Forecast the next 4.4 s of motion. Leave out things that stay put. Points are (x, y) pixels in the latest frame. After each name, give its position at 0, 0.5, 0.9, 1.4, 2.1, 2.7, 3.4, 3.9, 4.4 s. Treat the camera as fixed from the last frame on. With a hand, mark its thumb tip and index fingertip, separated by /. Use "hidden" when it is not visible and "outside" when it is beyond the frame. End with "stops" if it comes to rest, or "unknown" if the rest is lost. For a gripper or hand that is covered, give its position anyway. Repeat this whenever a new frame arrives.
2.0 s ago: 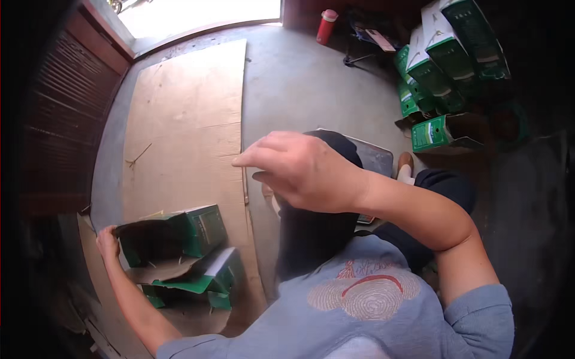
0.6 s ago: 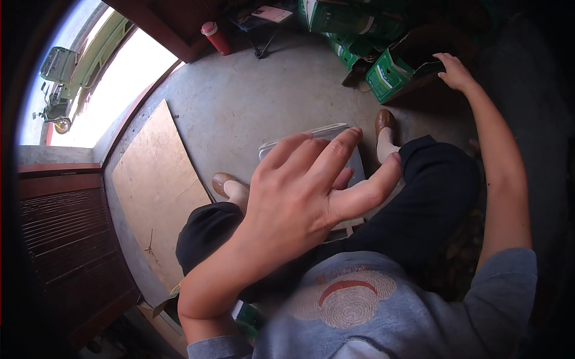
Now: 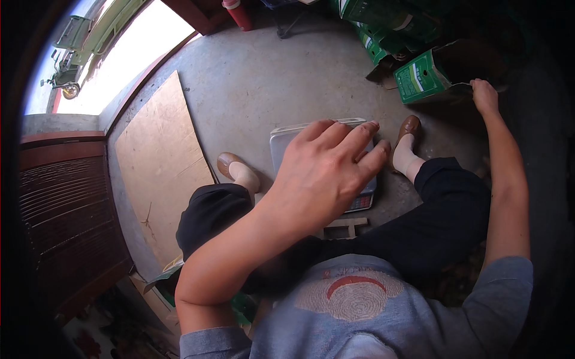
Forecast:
green cardboard box with rope handles: (438, 76) (478, 110) (444, 108) (335, 149) (325, 167) (335, 178) stops
left hand: (353, 161)/(388, 141) (410, 305)/(413, 289) (401, 310)/(412, 300) (324, 244)/(323, 155) (258, 146)/(254, 136) (267, 160)/(261, 152) (155, 139)/(169, 117) (155, 162)/(158, 146) (158, 180)/(160, 170)
right hand: (476, 84)/(475, 85) (524, 111)/(528, 107) (521, 103)/(516, 86) (367, 165)/(360, 160) (351, 218)/(349, 217) (415, 228)/(412, 227) (523, 220)/(530, 212) (430, 258)/(436, 252) (412, 251)/(418, 244)

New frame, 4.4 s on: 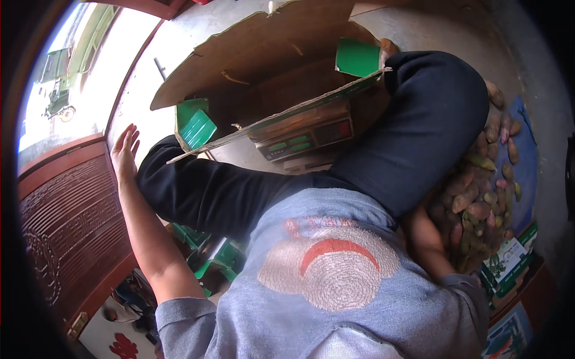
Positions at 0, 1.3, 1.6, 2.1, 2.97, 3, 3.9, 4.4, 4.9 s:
green cardboard box with rope handles: (274, 90) (274, 90) (283, 104) (289, 103) (272, 84) stops
left hand: (129, 132)/(132, 125) (180, 75)/(189, 51) (190, 81)/(197, 67) (190, 79)/(200, 67) (111, 81)/(131, 65) (114, 79)/(133, 65) (132, 133)/(139, 126) (131, 133)/(136, 126) (129, 139)/(134, 131)
right hand: (407, 186)/(414, 180) (282, 70)/(248, 36) (267, 105)/(253, 93) (249, 104)/(244, 98) (492, 138)/(495, 126) (486, 148)/(489, 137) (463, 176)/(477, 175) (426, 176)/(443, 170) (387, 201)/(401, 186)

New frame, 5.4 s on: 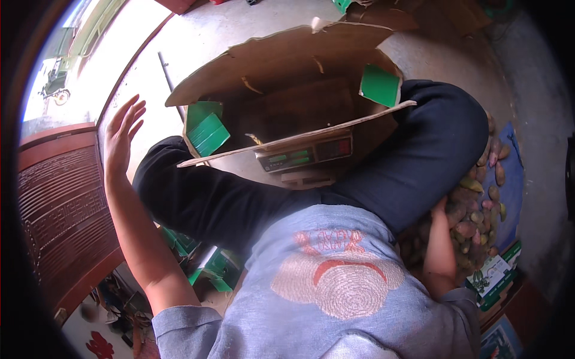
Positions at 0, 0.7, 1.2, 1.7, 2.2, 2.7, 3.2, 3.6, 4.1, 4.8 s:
green cardboard box with rope handles: (287, 99) (288, 114) (293, 119) (293, 101) (293, 101) (293, 101) (293, 101) (293, 101) (293, 101) (296, 118)
tapered brown sweet potato: hidden hidden hidden hidden hidden hidden hidden (428, 206) (533, 99) (294, 105)
left hand: (132, 108)/(138, 97) (219, 77)/(225, 62) (216, 78)/(224, 67) (188, 68)/(205, 49) (132, 91)/(141, 78) (139, 115)/(144, 106) (132, 122)/(136, 113) (133, 101)/(137, 90) (195, 63)/(206, 37) (208, 79)/(215, 67)
right hand: (427, 183)/(443, 171) (321, 108)/(299, 70) (267, 103)/(249, 96) (509, 69)/(500, 32) (439, 200)/(437, 207) (380, 249)/(388, 237) (379, 256)/(389, 239) (421, 204)/(435, 205) (549, 122)/(560, 104) (310, 116)/(287, 92)

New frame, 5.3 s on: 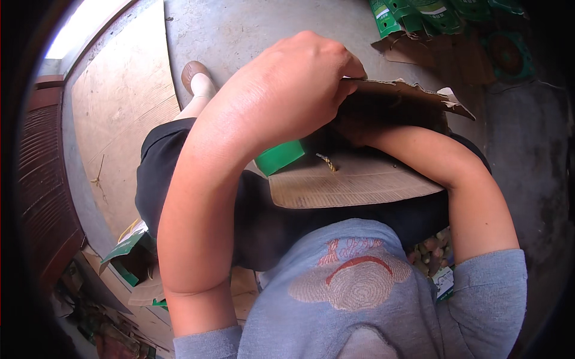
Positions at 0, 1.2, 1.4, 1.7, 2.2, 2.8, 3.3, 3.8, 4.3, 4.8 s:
green cardboard box with rope handles: (359, 148) (360, 121) (360, 121) (360, 121) (360, 121) (360, 121) (360, 121) (356, 127) (352, 131) (360, 123)
oblong tan sweet potato: hidden hidden hidden hidden hidden (411, 223) (512, 170) (370, 137) hidden hidden
left hand: (344, 86)/(349, 74) outside (187, 19)/(189, 5) (145, 53)/(150, 44) (125, 68)/(132, 57) (143, 40)/(151, 28) (369, 49)/(359, 22) (370, 88)/(353, 66) (365, 85)/(354, 71) (340, 17)/(338, 14)
right hand: (329, 130)/(307, 107) (413, 203)/(413, 201) (375, 213)/(378, 200) (406, 215)/(412, 214) (415, 225)/(410, 232) (424, 215)/(417, 215) (506, 196)/(508, 171) (392, 155)/(405, 130) (399, 134)/(399, 114) (523, 168)/(521, 166)

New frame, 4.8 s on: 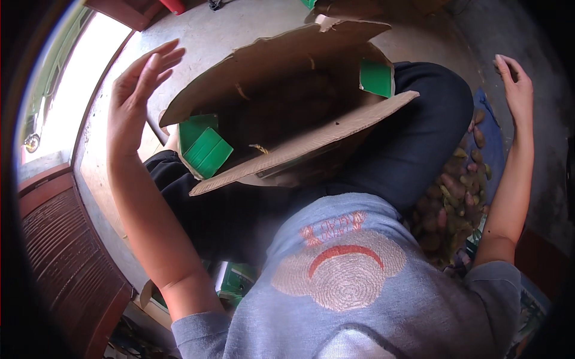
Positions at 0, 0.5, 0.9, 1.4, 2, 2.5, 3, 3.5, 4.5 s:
long green sweet potato: (443, 155) (443, 155) (443, 155) (443, 155) hidden hidden hidden (350, 42) hidden
left hand: (154, 58)/(174, 45) (112, 94)/(126, 79) (111, 142)/(112, 134) (100, 159)/(100, 151) (101, 152)/(101, 145) (98, 163)/(100, 153) (102, 101)/(105, 88) (207, 87)/(209, 62) (174, 88)/(190, 68)
right hand: (496, 55)/(496, 56) (420, 181)/(420, 173) (410, 164)/(414, 156) (411, 159)/(413, 149) (382, 185)/(379, 179) (387, 158)/(399, 148) (442, 134)/(453, 129) (420, 66)/(395, 20) (459, 23)/outside

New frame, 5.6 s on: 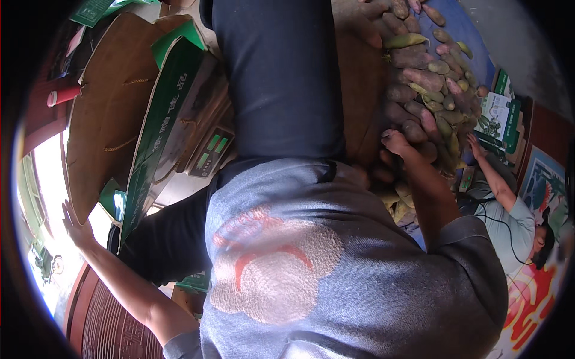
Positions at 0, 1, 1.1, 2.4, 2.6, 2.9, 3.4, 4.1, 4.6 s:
green cardboard box with rope handles: (144, 126) (144, 126) (144, 126) (153, 137) (151, 139) stops
slender green sweet potato: hidden hidden hidden hidden hidden hidden (393, 115) (388, 108) (394, 79)
left hand: (66, 217)/(66, 202) (53, 224)/(52, 207) (49, 223)/(48, 205) (76, 190)/(77, 178) (76, 191)/(76, 176) (55, 218)/(59, 194) (55, 209)/(58, 190) (69, 217)/(70, 204) (48, 214)/(49, 198)
right hand: (383, 140)/(384, 135) (409, 103)/(427, 92) (409, 92)/(429, 85) (110, 155)/(100, 133) unknown

